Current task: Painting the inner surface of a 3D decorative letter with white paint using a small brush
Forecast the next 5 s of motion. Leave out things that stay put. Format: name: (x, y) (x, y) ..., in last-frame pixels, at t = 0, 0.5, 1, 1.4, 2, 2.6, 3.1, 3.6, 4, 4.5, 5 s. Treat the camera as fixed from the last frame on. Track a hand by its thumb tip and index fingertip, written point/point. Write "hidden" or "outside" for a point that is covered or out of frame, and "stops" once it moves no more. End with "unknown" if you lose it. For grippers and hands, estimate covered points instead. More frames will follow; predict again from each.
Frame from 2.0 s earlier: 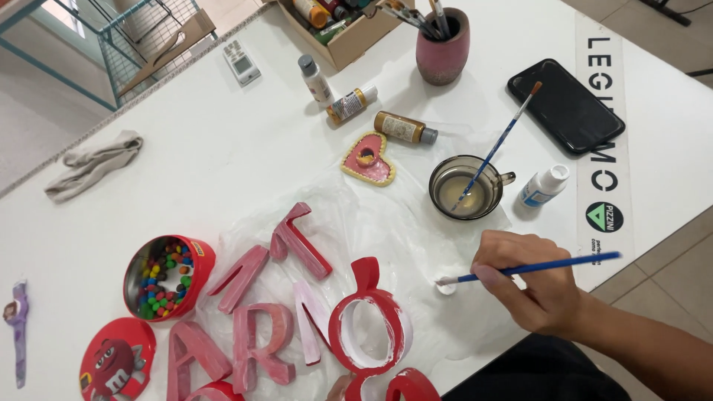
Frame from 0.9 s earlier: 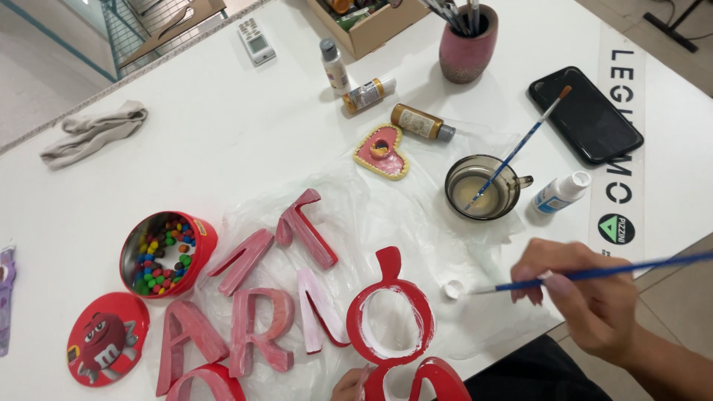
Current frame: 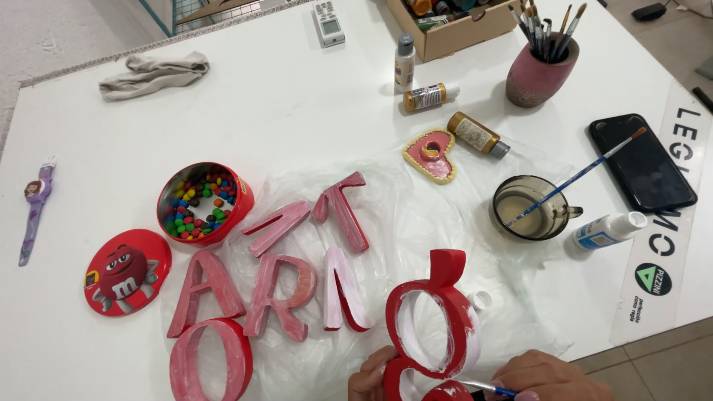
blue paintbrush with white-painted tip: (507, 392) (521, 392) (511, 384) (514, 380) (550, 372) (497, 381) (490, 364) (490, 370) (569, 394) (632, 355) (576, 380)
red 3D letter g, partly painted white: (432, 350) (428, 344) (434, 344) (437, 337) (435, 328) (430, 323) (426, 320) (425, 319) (421, 320) (419, 322) (417, 339)
left hand: (390, 380)/(387, 362) (387, 389)/(386, 368) (391, 390)/(393, 370) (400, 391)/(396, 367) (409, 378)/(402, 364) (410, 370)/(402, 364) (454, 381)/(398, 366) (438, 385)/(405, 359) (436, 388)/(399, 357) (428, 391)/(396, 356) (406, 382)/(381, 380)
right hand: outside/(515, 400) outside/(540, 397) outside/(527, 389) outside/(523, 383) (583, 397)/(565, 373) outside/(499, 386) (492, 390)/(490, 371) (494, 398)/(492, 379) (517, 372)/(486, 364) (579, 334)/(548, 337) (548, 368)/(522, 367)

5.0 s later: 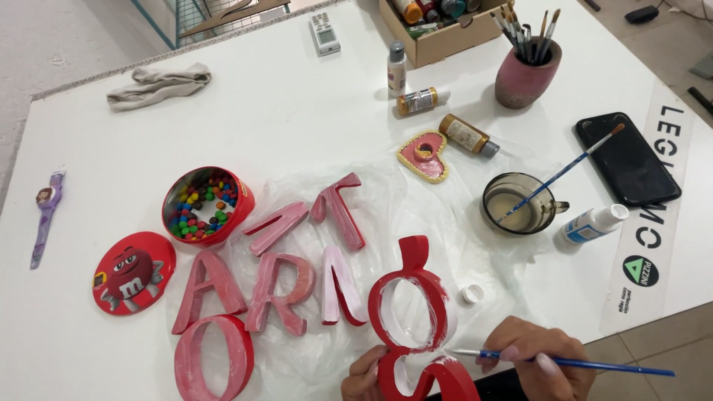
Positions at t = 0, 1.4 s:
blue paintbrush with white-painted tip: (560, 362) (522, 365)
left hand: (402, 374)/(378, 372) (381, 388)/(382, 366)
right hand: (535, 352)/(509, 352) (574, 379)/(536, 373)

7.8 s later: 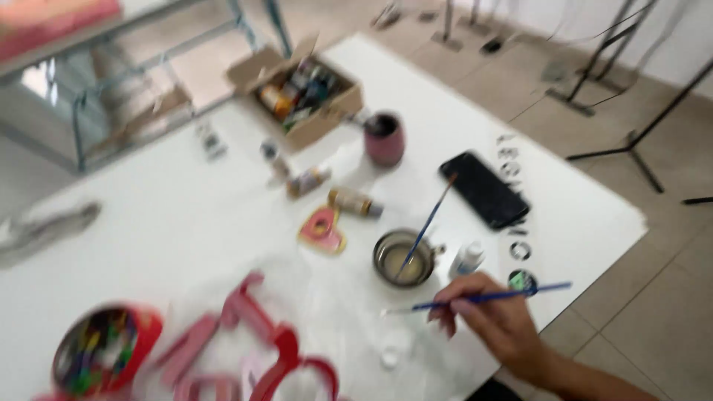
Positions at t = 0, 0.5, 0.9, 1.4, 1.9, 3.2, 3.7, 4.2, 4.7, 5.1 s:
blue paintbrush with white-painted tip: (479, 299) (450, 328) (356, 319) (344, 324) (345, 356) (442, 364) outside outside outside outside
right hand: (460, 304)/(443, 298) (432, 324)/(408, 326) (331, 366)/(339, 344) (333, 388)/(340, 347) outside/(343, 382) (425, 370)/(411, 374) outside outside outside outside

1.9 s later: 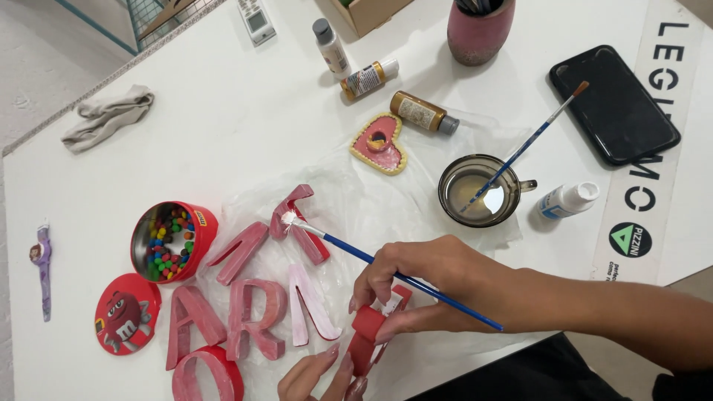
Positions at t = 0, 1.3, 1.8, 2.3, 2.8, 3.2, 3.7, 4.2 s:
blue paintbrush with white-painted tip: (394, 274) (505, 300) (501, 362) (422, 389) outside outside outside outside
red 3D letter g, partly painted white: (374, 332) (369, 332) (356, 331) (362, 330) (363, 326) stops
left hand: (363, 376)/(351, 353) (355, 377)/(340, 362) (344, 372)/(323, 362) (364, 362)/(344, 363) (362, 356)/(344, 362) (356, 353)/(339, 360) (352, 346)/(334, 356) (359, 341)/(337, 357)
right hand: (380, 339)/(388, 301) (482, 301)/(461, 296) (467, 357)/(452, 347) outside/(411, 384) (411, 397)/(413, 385) (402, 389)/(408, 381) (414, 372)/(413, 367) (418, 372)/(413, 366)

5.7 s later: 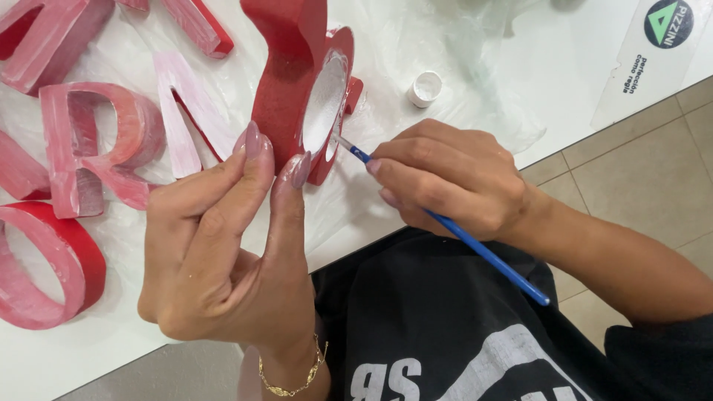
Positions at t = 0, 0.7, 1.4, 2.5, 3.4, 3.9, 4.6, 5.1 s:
blue paintbrush with white-painted tip: (441, 219) (466, 231) (432, 239) (420, 225) (548, 113) (556, 48) outside outside
red 3D letter g, partly painted white: (305, 89) (305, 87) (303, 86) (297, 87) (295, 81) (295, 77) (280, 89) (306, 89)
left hand: (285, 143)/(254, 149) (287, 137)/(253, 146) (288, 136)/(250, 143) (285, 134)/(247, 141) (285, 132)/(246, 141) (280, 131)/(245, 139) (232, 130)/(203, 133) (263, 127)/(239, 129)
right hand: (382, 181)/(379, 168) (397, 194)/(396, 183) (392, 220)/(375, 184) (381, 193)/(372, 168) (440, 89)/(413, 90) (445, 48)/(421, 55) outside/(405, 31) outside/(424, 3)

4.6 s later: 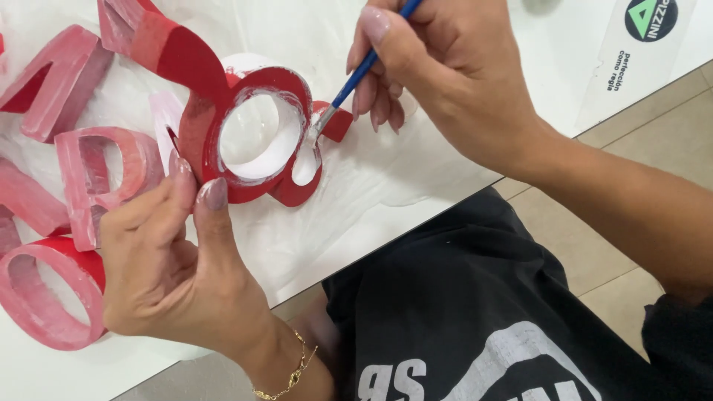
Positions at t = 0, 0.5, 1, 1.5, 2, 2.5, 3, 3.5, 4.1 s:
blue paintbrush with white-painted tip: (396, 22) (384, 25) (390, 30) (392, 33) (390, 26) (473, 24) (505, 4) outside outside
red 3D letter g, partly painted white: (252, 128) (273, 128) (280, 130) (283, 128) (284, 127) (281, 132) (286, 134) (247, 194) (243, 230)
left hand: (209, 171)/(184, 176) (236, 167)/(213, 172) (241, 170)/(222, 178) (246, 170)/(222, 176) (246, 167)/(222, 176) (245, 174)/(222, 183) (248, 175)/(226, 182) (199, 255)/(184, 251) (208, 273)/(211, 284)
right hand: (374, 21)/(359, 68) outside/(376, 37) outside/(382, 38) outside/(376, 53) outside/(372, 37) outside/(459, 41) (444, 40)/(436, 62) (455, 4)/(424, 44) (439, 19)/(407, 76)

